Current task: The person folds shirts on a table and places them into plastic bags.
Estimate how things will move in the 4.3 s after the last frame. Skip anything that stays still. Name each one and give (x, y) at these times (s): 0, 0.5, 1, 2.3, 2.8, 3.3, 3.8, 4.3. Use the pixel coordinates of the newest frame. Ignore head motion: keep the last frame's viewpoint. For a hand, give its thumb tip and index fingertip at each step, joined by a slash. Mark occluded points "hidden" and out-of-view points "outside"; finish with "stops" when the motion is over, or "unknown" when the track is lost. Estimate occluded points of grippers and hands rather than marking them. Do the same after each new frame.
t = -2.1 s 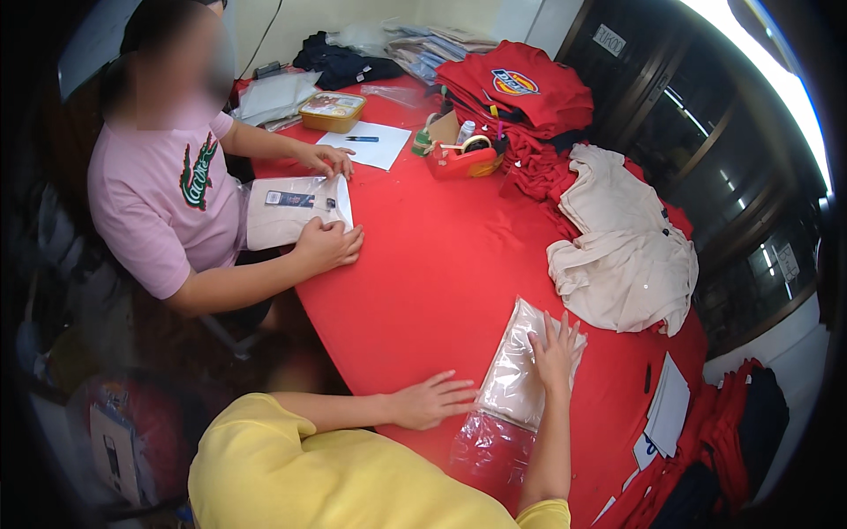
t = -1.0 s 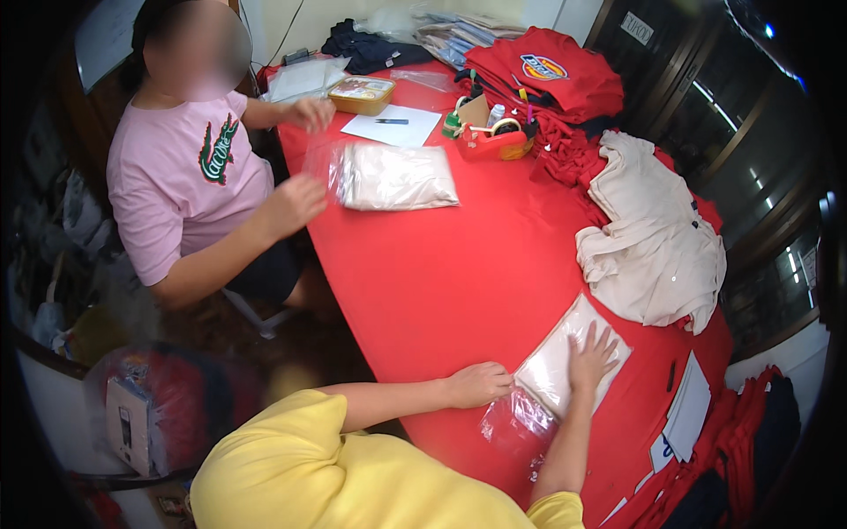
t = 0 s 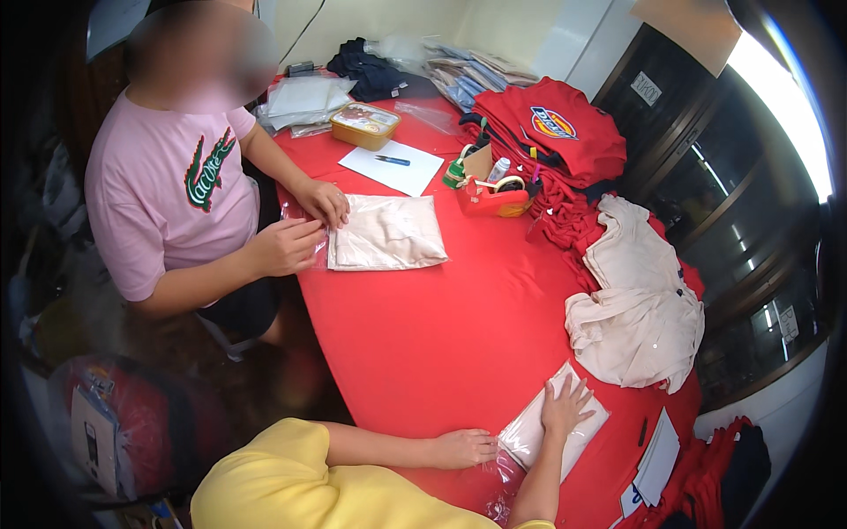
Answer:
folded cream shirt in clear plastic bag: (552, 426) (557, 424) (553, 426) (550, 427) (552, 441) (555, 439) (543, 435) (532, 460)
left hand: (477, 459)/(494, 452) (490, 445)/(511, 441) (477, 446)/(500, 447) (463, 437)/(491, 449) (482, 447)/(492, 451) (501, 440)/(495, 440) (520, 408)/(514, 405) (500, 439)/(495, 432)
right hand: (549, 384)/(573, 376) (577, 390)/(603, 382) (570, 435)/(590, 428) (556, 430)/(584, 436) outside/(519, 524) (547, 500)/(547, 498) (564, 472)/(559, 473) (553, 484)/(553, 490)

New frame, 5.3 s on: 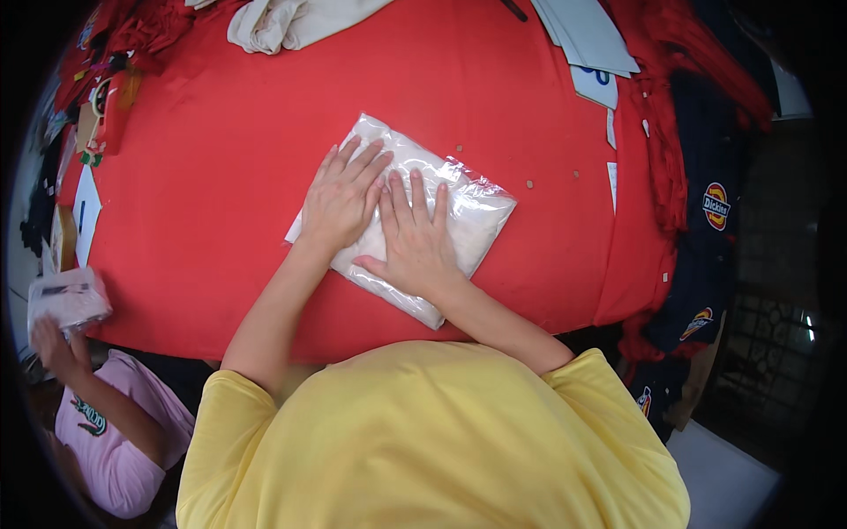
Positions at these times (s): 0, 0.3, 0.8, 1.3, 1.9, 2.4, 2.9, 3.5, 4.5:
folded cream shirt in clear plastic bag: (404, 218) (401, 218) (393, 223) (392, 215) (391, 215) (387, 217) (388, 220) (388, 223) (373, 221)
left hand: (379, 177)/(387, 154) (378, 177)/(386, 150) (401, 285)/(407, 259) (406, 289)/(401, 254) (406, 288)/(400, 255) (414, 273)/(411, 245) (414, 275)/(410, 245) (408, 186)/(422, 158) (390, 179)/(378, 147)
right hand: (361, 258)/(386, 187) (362, 258)/(386, 185) (409, 233)/(454, 141) (437, 171)/(466, 121) (453, 141)/(466, 127) (421, 187)/(450, 130) (432, 155)/(454, 134) (410, 253)/(403, 232) (463, 225)/(486, 191)

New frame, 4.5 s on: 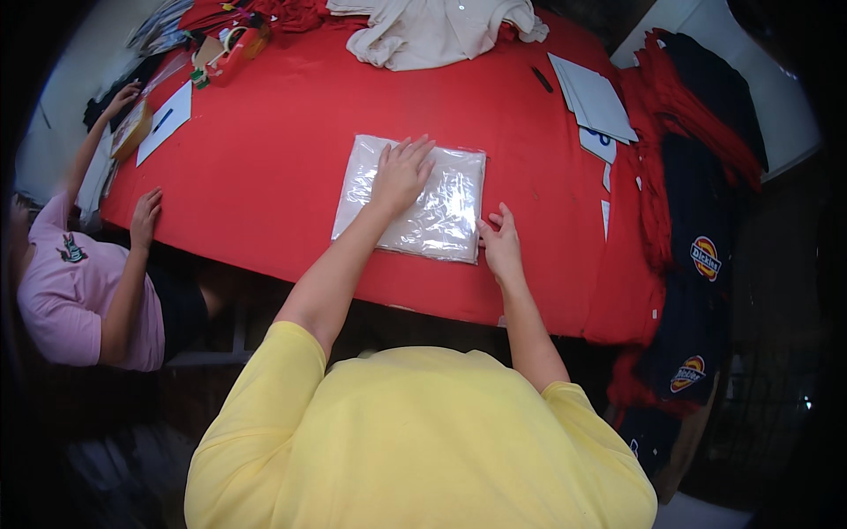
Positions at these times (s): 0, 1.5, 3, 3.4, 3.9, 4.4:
folded cream shirt in clear plastic bag: (413, 198) (400, 426) outside outside outside outside
left hand: (435, 168)/(433, 147) (391, 513)/(401, 466) outside outside outside (182, 442)/(187, 422)
right hand: (480, 222)/(502, 204) (524, 331)/(487, 377) (345, 261)/(325, 236) (347, 260)/(327, 235) (347, 260)/(327, 236) (332, 286)/(322, 258)

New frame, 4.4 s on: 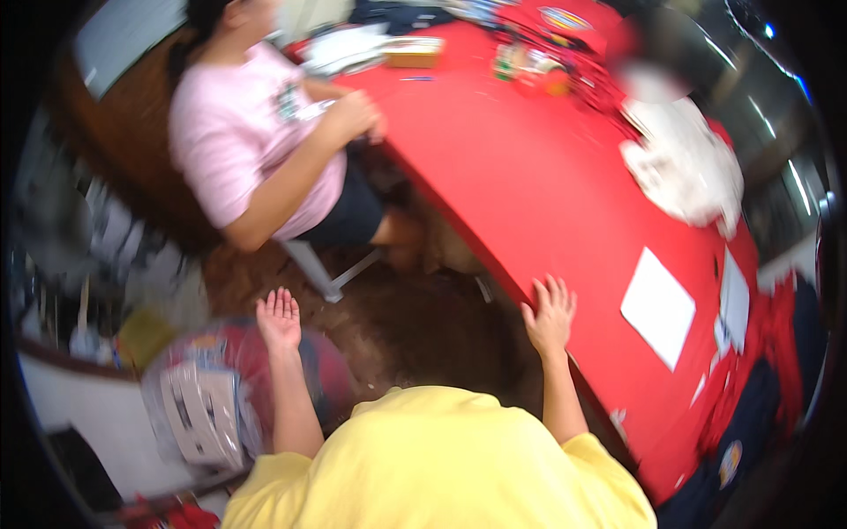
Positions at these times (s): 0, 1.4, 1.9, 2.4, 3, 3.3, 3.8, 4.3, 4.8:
cream long-sleeved shirt: (686, 169) (681, 168) (682, 165) (606, 218) (549, 258) (554, 290) (503, 323) (544, 364) (600, 268)
white and grey cardboard sheet: (658, 307) (684, 370) (683, 378) (694, 357) stops
left hand: (247, 302)/(266, 293) (628, 175)/(621, 165) (585, 151)/(594, 152) (439, 120)/(441, 97) (540, 177)/(534, 168) (598, 246)/(599, 235) (470, 248)/(465, 234) (465, 244)/(463, 220) (607, 124)/(616, 106)
right hand: (526, 306)/(539, 282) (676, 388)/(684, 390) (676, 394)/(684, 395) (680, 334)/(687, 327) (617, 285)/(609, 274) (624, 268)/(617, 249) (579, 393)/(579, 385) (659, 451)/(666, 442) (707, 273)/(725, 267)

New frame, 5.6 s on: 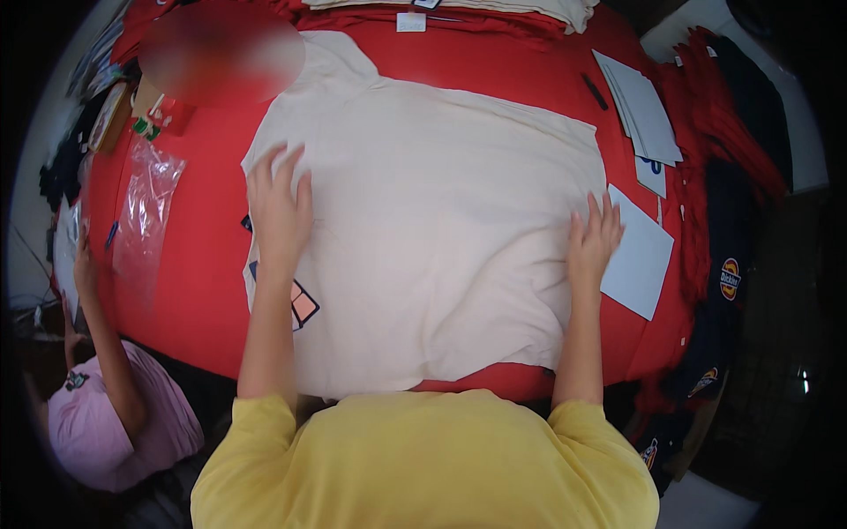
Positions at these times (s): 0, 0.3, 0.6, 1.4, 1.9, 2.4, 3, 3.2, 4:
white and grey cardboard sheet: (638, 254) (638, 254) (638, 254) (625, 238) (627, 241) (654, 225) (423, 186) (316, 243) (319, 232)
bunch of clothing hang tags: (302, 304) (302, 304) (302, 304) (262, 311) (254, 307) (174, 267) (186, 261) stops
left hand: (306, 177)/(297, 148) (259, 345)/(225, 339) (245, 360)/(239, 364) (322, 301)/(297, 274) (285, 307)/(257, 289) (207, 241)/(183, 224) (219, 196)/(209, 197) (232, 297)/(223, 296) (267, 245)/(254, 225)
right hand: (570, 218)/(594, 195) (569, 337)/(594, 314) (565, 363)/(578, 354) (617, 223)/(624, 198) (627, 212)/(648, 197) (658, 231)/(664, 204) (427, 277)/(405, 236) (317, 315)/(285, 289) (305, 291)/(284, 270)

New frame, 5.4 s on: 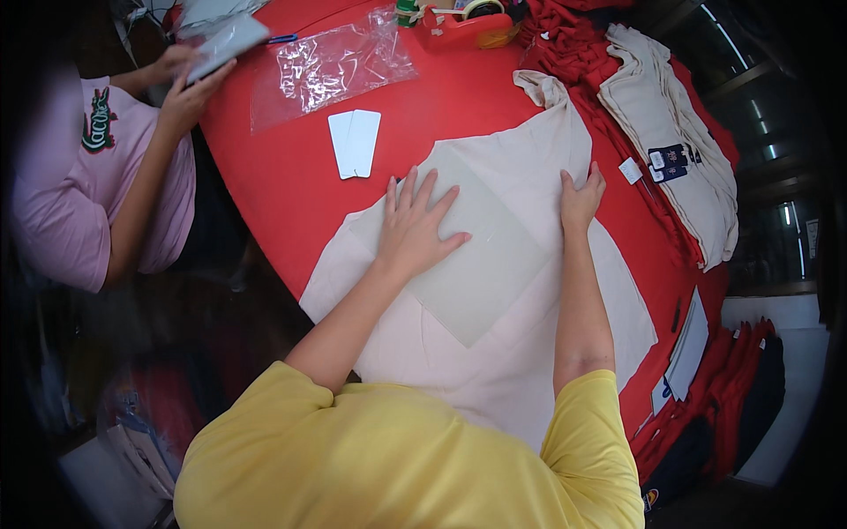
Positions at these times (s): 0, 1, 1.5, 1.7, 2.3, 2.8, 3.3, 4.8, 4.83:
cream long-sleeved shirt: (483, 278) (475, 297) (469, 314) (472, 325) (466, 320) (471, 320) (478, 314) (501, 287) (502, 286)
left hand: (465, 235)/(455, 187) (439, 216)/(466, 190) (442, 214)/(442, 214) (433, 207)/(435, 208) (425, 225)/(447, 214) (425, 232)/(441, 224) (436, 235)/(448, 204) (464, 179)/(445, 184) (459, 192)/(443, 185)
right hand: (564, 171)/(586, 163) (421, 333)/(425, 300) (622, 376)/(627, 370) (595, 440)/(602, 438) (593, 380)/(616, 380) (422, 385)/(442, 361) (557, 374)/(576, 361) (537, 279)/(541, 275) (556, 292)/(564, 288)

